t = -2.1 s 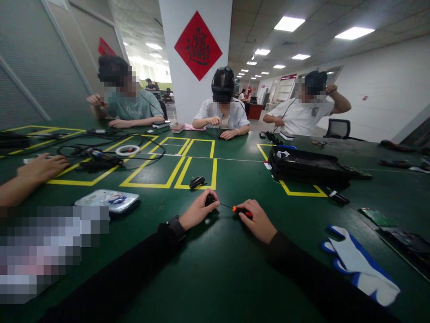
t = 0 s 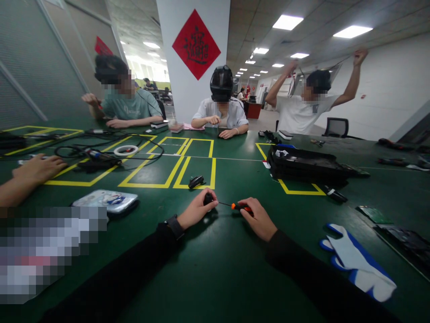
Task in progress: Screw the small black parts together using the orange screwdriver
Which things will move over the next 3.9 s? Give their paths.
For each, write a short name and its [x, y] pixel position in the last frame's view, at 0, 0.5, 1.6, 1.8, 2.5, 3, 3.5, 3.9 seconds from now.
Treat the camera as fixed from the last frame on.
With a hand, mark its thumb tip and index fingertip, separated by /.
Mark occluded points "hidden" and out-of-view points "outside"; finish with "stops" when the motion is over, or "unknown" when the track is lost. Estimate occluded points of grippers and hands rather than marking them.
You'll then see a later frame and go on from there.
right hand: [244, 211]/[239, 205] [242, 212]/[240, 206] [241, 213]/[238, 207] [244, 210]/[238, 209] [242, 212]/[238, 209] [242, 210]/[237, 209] [239, 214]/[236, 210] [241, 212]/[237, 215]

